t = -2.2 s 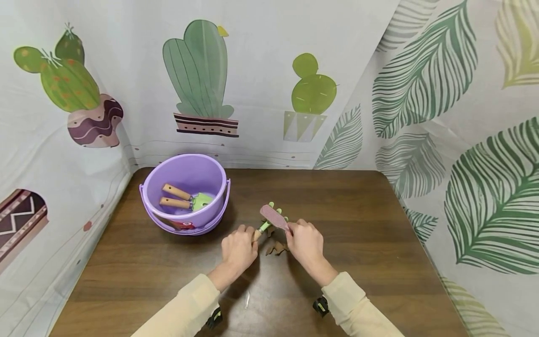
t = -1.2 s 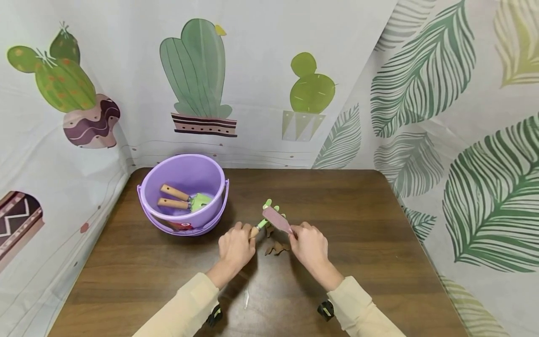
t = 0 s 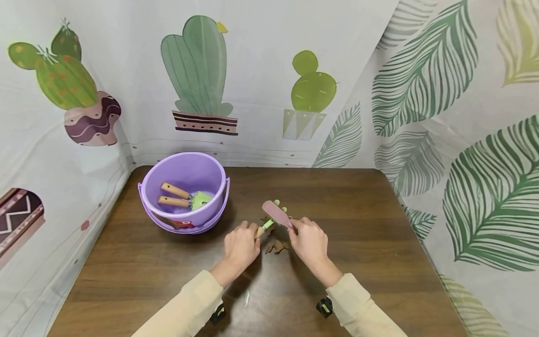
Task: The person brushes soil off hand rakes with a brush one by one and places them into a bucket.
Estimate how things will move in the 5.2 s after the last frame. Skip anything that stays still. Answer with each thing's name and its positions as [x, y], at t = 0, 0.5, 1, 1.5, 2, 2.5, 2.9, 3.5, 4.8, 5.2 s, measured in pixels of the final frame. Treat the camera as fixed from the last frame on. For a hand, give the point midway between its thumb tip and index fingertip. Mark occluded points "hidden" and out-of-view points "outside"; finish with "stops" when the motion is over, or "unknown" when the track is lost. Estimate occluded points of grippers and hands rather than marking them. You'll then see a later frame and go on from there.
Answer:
left hand: [257, 238] [255, 235] stops

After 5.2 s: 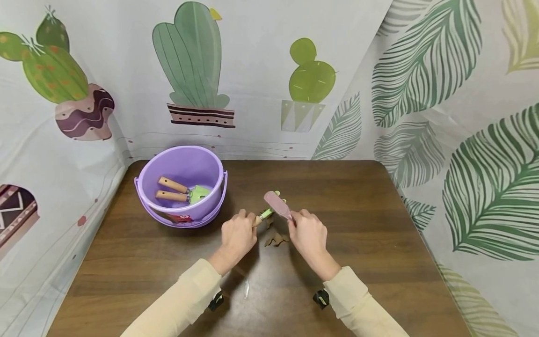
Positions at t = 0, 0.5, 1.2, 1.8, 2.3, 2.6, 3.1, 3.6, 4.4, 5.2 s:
green hand rake with wooden handle: [264, 215] [262, 214] [259, 211] [260, 212] [262, 215] [261, 213] [258, 210] [256, 209] [253, 209] [252, 214]
pink brush: [284, 210] [286, 214] [289, 220] [290, 218] [286, 215] [287, 217] [291, 222] [294, 223] [299, 227] [305, 222]
right hand: [293, 218] [295, 222] [298, 228] [300, 225] [295, 221] [297, 224] [301, 229] [305, 231] [309, 234] [315, 229]

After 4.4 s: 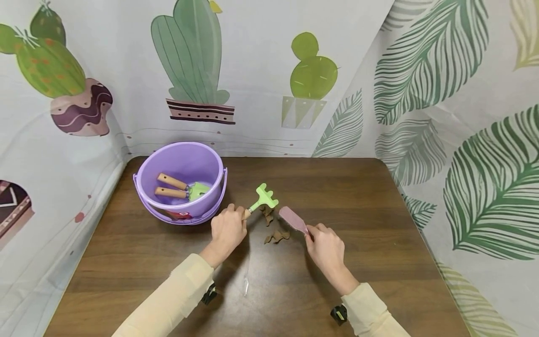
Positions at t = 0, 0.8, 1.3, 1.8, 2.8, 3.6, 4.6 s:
green hand rake with wooden handle: [253, 207] [252, 212] [253, 216] [254, 218] [261, 220] stops
pink brush: [299, 225] [305, 220] [306, 217] [306, 215] [296, 213] [285, 215] [294, 213]
left hand: [243, 220] [244, 222] [248, 226] [251, 229] [261, 234] stops
right hand: [309, 232] [315, 227] [316, 225] [316, 224] [305, 220] [296, 219] [305, 217]

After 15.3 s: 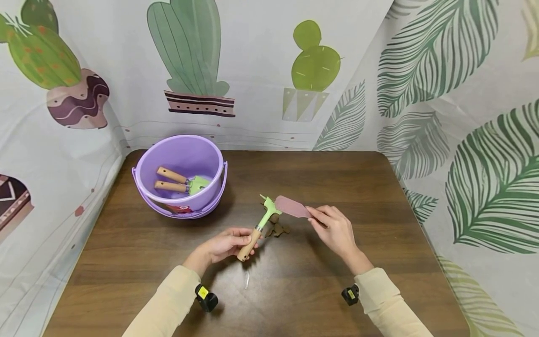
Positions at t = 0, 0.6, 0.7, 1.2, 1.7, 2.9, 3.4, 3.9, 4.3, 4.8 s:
green hand rake with wooden handle: [260, 226] [261, 227] [260, 228] [258, 230] [259, 231] [259, 232] [258, 231] [257, 230] [254, 225] [250, 215]
pink brush: [300, 211] [294, 208] [292, 209] [295, 212] [298, 214] [296, 215] [302, 214] [308, 213] [312, 211] [314, 211]
left hand: [258, 240] [257, 240] [257, 240] [254, 242] [254, 243] [255, 244] [254, 244] [254, 241] [249, 236] [245, 227]
right hand: [311, 215] [304, 213] [302, 215] [305, 217] [308, 218] [306, 220] [312, 220] [318, 220] [322, 218] [324, 218]

